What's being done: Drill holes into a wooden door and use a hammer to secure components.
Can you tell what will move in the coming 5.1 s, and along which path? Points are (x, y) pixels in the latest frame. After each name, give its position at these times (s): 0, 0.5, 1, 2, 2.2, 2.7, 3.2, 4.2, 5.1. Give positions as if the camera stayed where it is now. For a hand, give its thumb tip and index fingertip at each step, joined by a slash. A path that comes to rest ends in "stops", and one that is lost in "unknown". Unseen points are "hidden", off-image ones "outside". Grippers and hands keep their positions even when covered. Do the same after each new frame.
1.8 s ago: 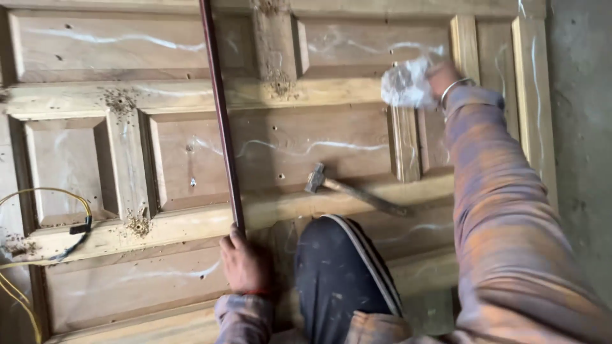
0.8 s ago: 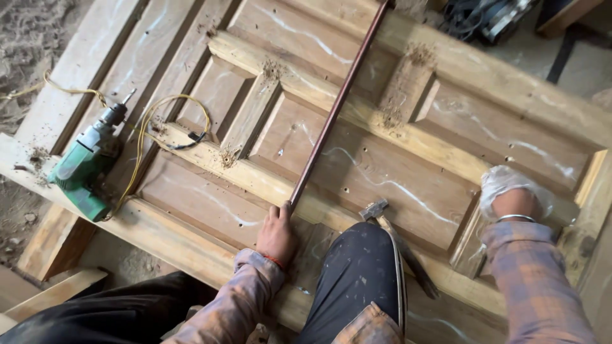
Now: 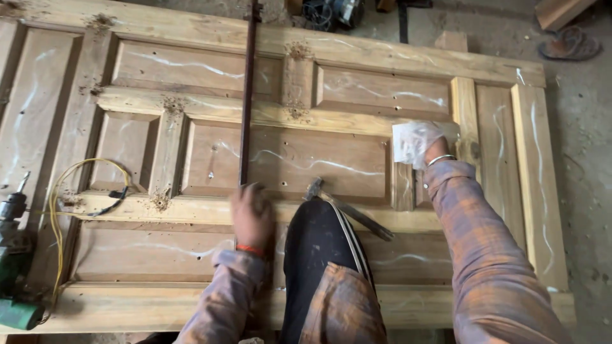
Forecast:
wooden-handled hammer: (344, 205) (344, 205) (343, 195) (340, 176) (345, 138) (333, 46) (323, 34) (360, 81) (317, 95)
clear plastic bag of pegs: (419, 143) (375, 160) (360, 129) stops
small wooden peg: hidden (404, 166) (367, 144) (305, 20) (302, 19) (306, 31) stops
left hand: (265, 201)/(262, 186) (350, 169)/(349, 169) (355, 134)/(363, 134) (305, 23)/(303, 19) (301, 23)/(301, 20) (301, 35)/(304, 28) (298, 34)/(302, 29) (299, 76)/(298, 72) (301, 79)/(296, 75)
right hand: (405, 138)/(407, 140) (403, 173)/(396, 166) (375, 152)/(376, 131) (338, 199)/(339, 196) (334, 169)/(334, 165) (329, 88)/(336, 80) (328, 70)/(338, 69) (332, 109)/(338, 108) (319, 129)/(327, 126)

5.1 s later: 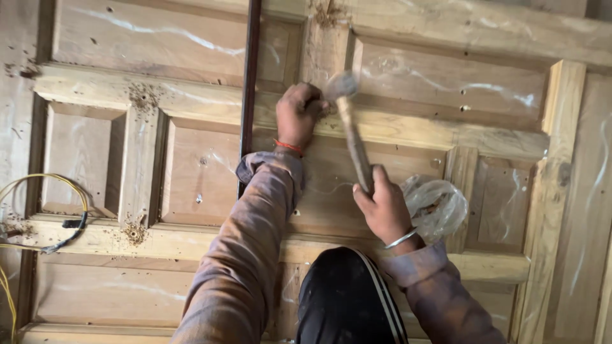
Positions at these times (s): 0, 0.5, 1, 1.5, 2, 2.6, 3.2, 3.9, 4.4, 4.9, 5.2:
wooden-handled hammer: (352, 134) (360, 120) (416, 199) (506, 207) (505, 206) (500, 195) (483, 193) (262, 178) (169, 123) (222, 135) (247, 170)
small wooden peg: (323, 103) (315, 108) hidden hidden hidden hidden hidden (293, 142) stops
small wooden peg: hidden hidden hidden hidden hidden hidden (180, 149) (136, 123) (128, 131) (150, 138) (163, 142)
small wooden peg: hidden hidden hidden hidden hidden hidden hidden hidden hidden (180, 233) (195, 243)
left hand: (324, 103)/(317, 97) (320, 111)/(310, 104) (302, 111)/(303, 96) (439, 174)/(440, 169) (436, 184)/(434, 180) (444, 166)/(448, 158) (170, 131)/(168, 133) (176, 111)/(171, 107) (170, 118)/(161, 111) (192, 232)/(194, 229) (198, 246)/(200, 243)
right hand: (356, 184)/(368, 178) (356, 179)/(370, 176) (405, 246)/(415, 236) (460, 236)/(463, 237) (461, 228)/(464, 228) (457, 219)/(461, 218) (443, 229)/(444, 222) (270, 241)/(273, 228) (200, 173)/(212, 167) (245, 167)/(251, 166) (266, 206)/(270, 203)

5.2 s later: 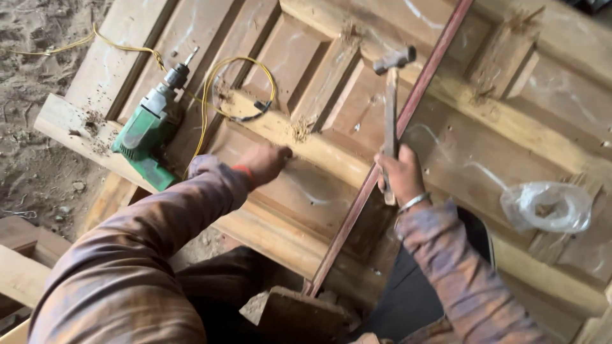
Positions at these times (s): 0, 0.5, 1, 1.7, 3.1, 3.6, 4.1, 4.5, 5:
wooden-handled hammer: (391, 110) (381, 120) (335, 149) (586, 271) hidden outside stops
green electric drill with yellow cord: (148, 126) (148, 126) (148, 126) (148, 126) hidden (204, 242) outside outside outside
small wooden peg: (290, 155) (313, 122) (300, 132) (410, 318) stops
left hand: (287, 160)/(287, 159) (308, 125)/(306, 120) (306, 133)/(305, 130) (417, 245)/(424, 242) (198, 255)/(182, 222) (250, 290)/(229, 240) unknown
right hand: (378, 154)/(382, 153) (368, 168)/(373, 165) (335, 196)/(344, 188) (540, 291)/(570, 284) (502, 237)/(512, 230) (541, 315)/(532, 305) outside unknown

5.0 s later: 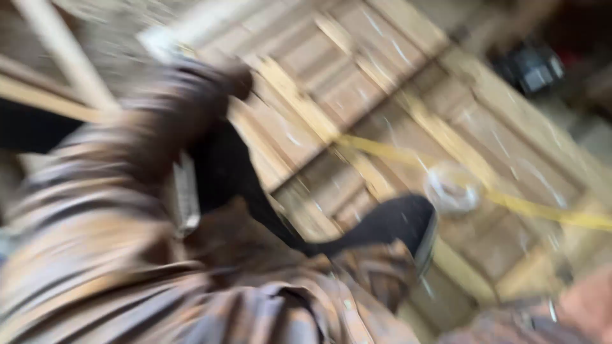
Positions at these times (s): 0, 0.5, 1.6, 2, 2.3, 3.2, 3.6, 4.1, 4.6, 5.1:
green electric drill with yellow cord: (466, 123) (527, 174) (366, 141) (370, 149) (370, 148) (363, 145) (358, 147) (360, 143) (362, 150) (366, 147)
left hand: (303, 140)/(314, 136) (267, 196)/(295, 176) unknown
right hand: (570, 228)/(560, 212) (526, 217)/(515, 206) (358, 153)/(366, 162) (355, 152)/(364, 160) (355, 157)/(364, 168) (355, 167)/(366, 178) (357, 173)/(371, 176) (360, 168)/(374, 171) (358, 169)/(368, 178) (360, 165)/(371, 176)

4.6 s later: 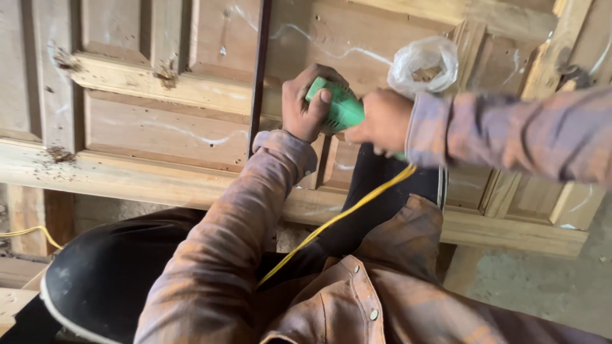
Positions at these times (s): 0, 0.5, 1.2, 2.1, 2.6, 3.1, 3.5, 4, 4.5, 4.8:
green electric drill with yellow cord: (337, 107) (338, 107) (278, 231) (276, 207) (279, 208) (281, 208) (277, 211) (274, 215) (267, 220) (259, 230)
left hand: (332, 93)/(341, 83) (328, 81)/(333, 74) (296, 233)/(288, 218) (279, 217)/(271, 208) (275, 219)/(269, 208) (270, 222)/(264, 198) (267, 223)/(261, 195) (274, 235)/(268, 201) (288, 236)/(280, 204) (275, 234)/(277, 210)
right hand: (350, 136)/(367, 136) (348, 128)/(367, 131) (341, 251)/(332, 223) (338, 240)/(332, 189) (349, 240)/(339, 192) (355, 254)/(351, 199) (352, 256)/(348, 210) (345, 264)/(344, 220) (327, 261)/(333, 217) (332, 261)/(333, 226)

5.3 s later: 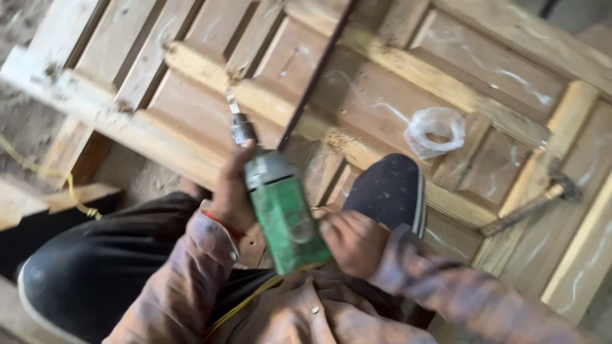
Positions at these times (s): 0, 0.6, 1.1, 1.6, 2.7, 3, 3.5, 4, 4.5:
wooden-handled hammer: (534, 204) (534, 204) (534, 204) (534, 204) (534, 204) (534, 204) (545, 217) (532, 237) (383, 182)
green electric drill with yellow cord: (282, 210) (179, 121) (199, 104) (191, 109) (220, 70) stops
clear plastic bag of pegs: (435, 132) (435, 132) (463, 147) (449, 148) (461, 148) stops
small wooden peg: hidden hidden hidden hidden (452, 142) (406, 142) (344, 115) (347, 124) (349, 128)
small wooden peg: hidden hidden hidden hidden (447, 150) (404, 155) (340, 163) hidden hidden
left hand: (247, 143)/(274, 153) (192, 75)/(195, 78) (219, 66)/(210, 68) (202, 72)/(190, 67) (224, 135)/(226, 129) (412, 136)/(417, 137) (343, 106)/(344, 102) (346, 125)/(346, 121) (344, 130)/(348, 123)
right hand: (326, 235)/(326, 220) (432, 130)/(429, 126) (447, 148)/(452, 147) (446, 144)/(450, 142) (453, 145)/(446, 144) (408, 148)/(403, 147) (502, 197)/(515, 197) (511, 244)/(504, 238) (401, 203)/(403, 201)

